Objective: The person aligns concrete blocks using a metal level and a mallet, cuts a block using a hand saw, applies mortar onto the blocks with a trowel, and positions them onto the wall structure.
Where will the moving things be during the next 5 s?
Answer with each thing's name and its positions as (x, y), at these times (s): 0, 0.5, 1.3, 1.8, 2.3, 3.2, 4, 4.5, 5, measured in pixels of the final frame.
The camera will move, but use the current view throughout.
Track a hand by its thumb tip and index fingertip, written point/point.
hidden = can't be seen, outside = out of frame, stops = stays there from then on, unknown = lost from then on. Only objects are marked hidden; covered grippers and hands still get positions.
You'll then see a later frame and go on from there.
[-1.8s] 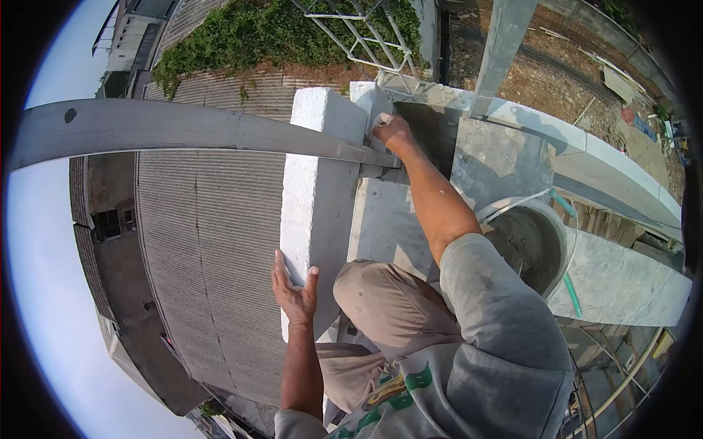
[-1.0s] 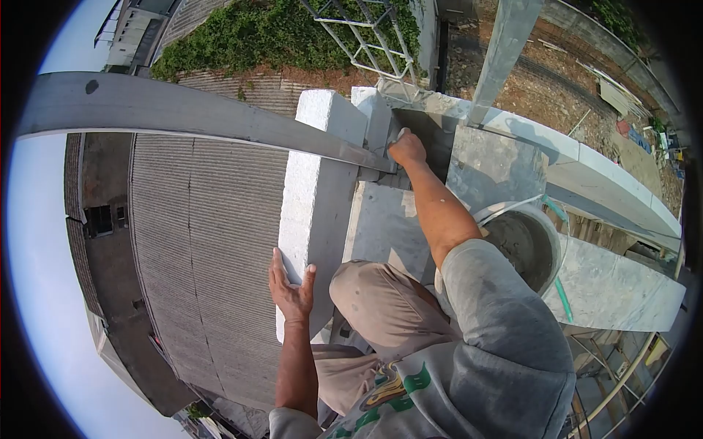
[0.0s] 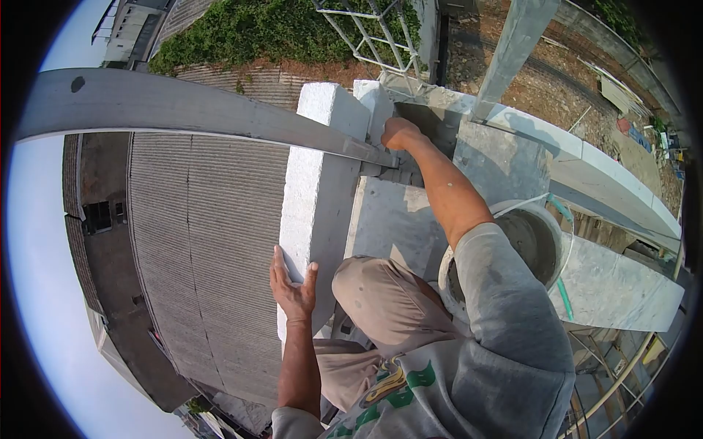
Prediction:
right hand: (386, 138)/(389, 136) (377, 139)/(382, 137) (382, 153)/(381, 153) (379, 144)/(382, 144) (375, 138)/(374, 142) (361, 137)/(372, 144) (372, 139)/(374, 145) (373, 135)/(377, 138) (366, 134)/(370, 142)

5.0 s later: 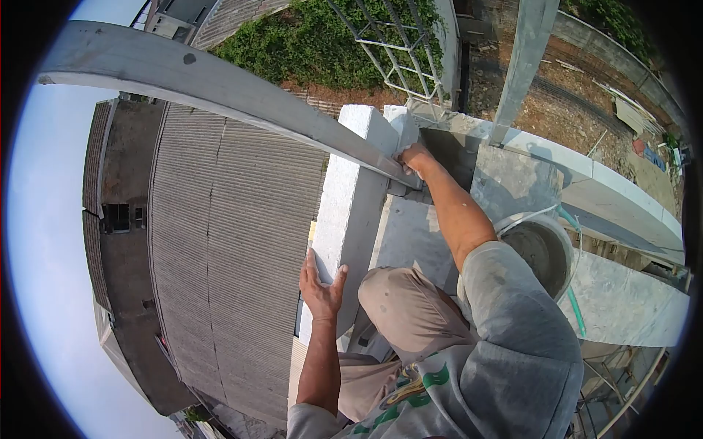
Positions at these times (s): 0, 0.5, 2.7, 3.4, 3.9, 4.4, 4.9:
large white concrete block: (349, 213) (345, 213) (315, 283) (328, 258) (342, 253) (342, 255) (356, 240)
left hand: (345, 269)/(309, 252) (343, 269)/(307, 252) (359, 313)/(347, 303) (299, 333)/(293, 324) (313, 348)/(309, 345) (343, 341)/(317, 325) (346, 338)/(336, 316)
right hand: (394, 155)/(398, 162) (385, 149)/(387, 154) (415, 131)/(412, 131) (399, 137)/(398, 141) (405, 131)/(404, 134) (412, 128)/(415, 130) (346, 257)/(335, 242)

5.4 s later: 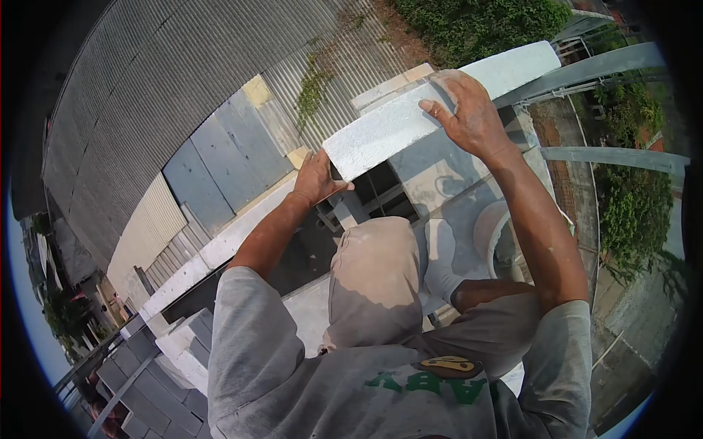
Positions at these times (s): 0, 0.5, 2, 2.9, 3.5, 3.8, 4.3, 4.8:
large white concrete block: (437, 108) (433, 110) (434, 107) (424, 109) (430, 104) (434, 104) (430, 102) (449, 98)
left hand: (348, 189)/(337, 145) (356, 178)/(352, 155) (344, 174)/(346, 153) (349, 184)/(345, 156) (351, 181)/(348, 160) (352, 179)/(347, 156) (317, 114)/(311, 101) (433, 97)/(414, 85)
right hand: (424, 105)/(441, 79) (423, 113)/(439, 81) (408, 63)/(423, 56) (403, 65)/(421, 58) (403, 66)/(423, 65) (404, 67)/(423, 65) (446, 66)/(453, 67) (590, 308)/(590, 306)

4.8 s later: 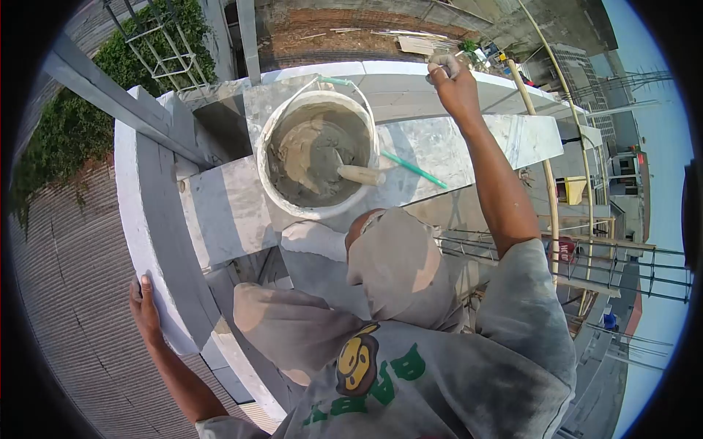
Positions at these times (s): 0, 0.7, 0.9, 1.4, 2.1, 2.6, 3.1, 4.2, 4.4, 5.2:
mallet with green handle: (409, 167) (407, 186) (406, 189) (412, 62) (100, 180) (105, 187) (140, 199) (157, 281) (158, 330) (184, 352)
large white concrete block: (156, 230) (147, 196) (146, 198) (128, 215) (123, 227) (122, 226) (126, 226) (133, 282) (133, 282) (135, 273)
left hand: (143, 277)/(143, 269) (141, 221)/(121, 227) (142, 223)/(118, 227) (143, 223)/(118, 228) (142, 224)/(119, 229) (143, 223)/(120, 228) (143, 223)/(119, 229) (156, 312)/(130, 309) (203, 345)/(160, 347) (206, 338)/(178, 341)
right hand: (422, 76)/(424, 72) (390, 156)/(389, 158) (386, 159)/(385, 163) (427, 85)/(438, 82) (97, 161)/(117, 159) (100, 168)/(118, 169) (117, 181)/(137, 185) (179, 257)/(197, 253) (170, 313)/(189, 301) (191, 345)/(205, 332)

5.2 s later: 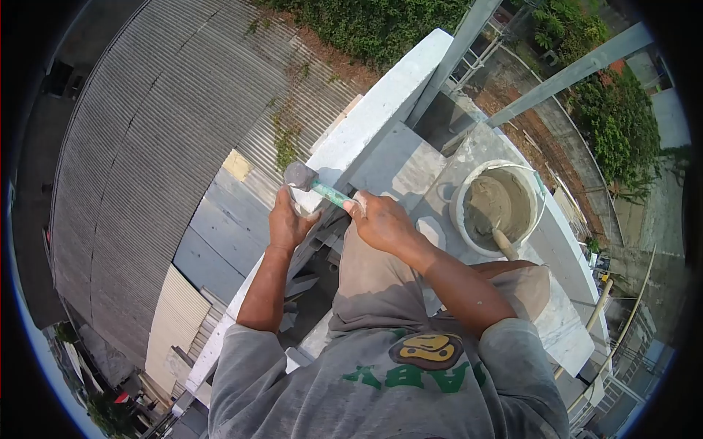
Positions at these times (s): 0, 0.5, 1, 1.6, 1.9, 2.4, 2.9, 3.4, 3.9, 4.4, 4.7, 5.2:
mallet with green handle: (343, 202) (399, 205) (428, 111) (422, 79) (415, 85) (448, 126) (600, 257) (512, 294) (502, 256) (484, 263) (479, 264) (479, 264)
large white concrete block: (368, 121) (374, 116) (384, 109) (381, 104) (383, 105) (381, 109) (380, 114) (385, 114) (392, 110) (391, 110) (388, 114) (379, 115)
left hand: (318, 212)/(294, 187) (324, 215)/(292, 181) (367, 143)/(351, 116) (366, 145)/(354, 117) (366, 144)/(354, 116) (368, 145)/(354, 118) (366, 143)/(353, 116) (363, 143)/(354, 116) (364, 144)/(349, 118) (364, 143)/(350, 119) (368, 145)/(352, 120) (363, 413)/(336, 383)
right hand: (348, 205)/(361, 211) (399, 198)/(401, 207) (432, 81)/(428, 93) (432, 48)/(434, 58) (425, 54)/(427, 65) (451, 114)/(452, 119) (594, 266)/(600, 269) (512, 296)/(511, 304) (502, 253)/(502, 261) (490, 260)/(492, 264) (487, 287)/(487, 292) (526, 356)/(523, 355)

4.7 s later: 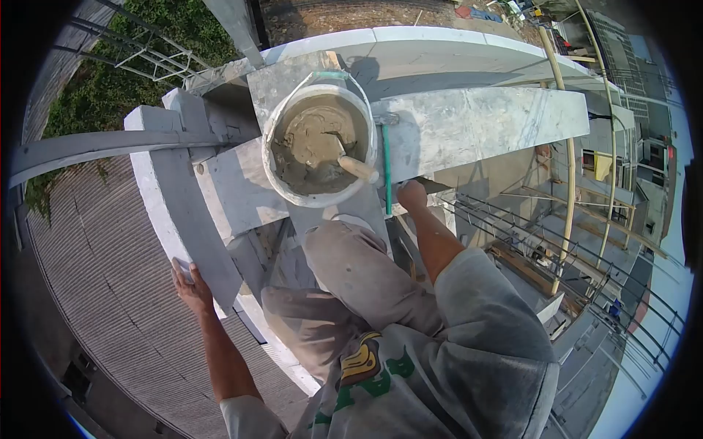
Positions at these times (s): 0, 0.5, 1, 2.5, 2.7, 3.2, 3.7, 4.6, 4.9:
left hand: (192, 266)/(173, 262) (326, 415)/(311, 401) outside unknown
right hand: (398, 188)/(406, 187) (445, 284)/(449, 275) (454, 306)/(463, 301) (259, 310)/(266, 256) (269, 321)/(273, 272) (313, 369)/(324, 327) (321, 328)/(334, 292) (315, 289)/(330, 236) (286, 259)/(290, 222)

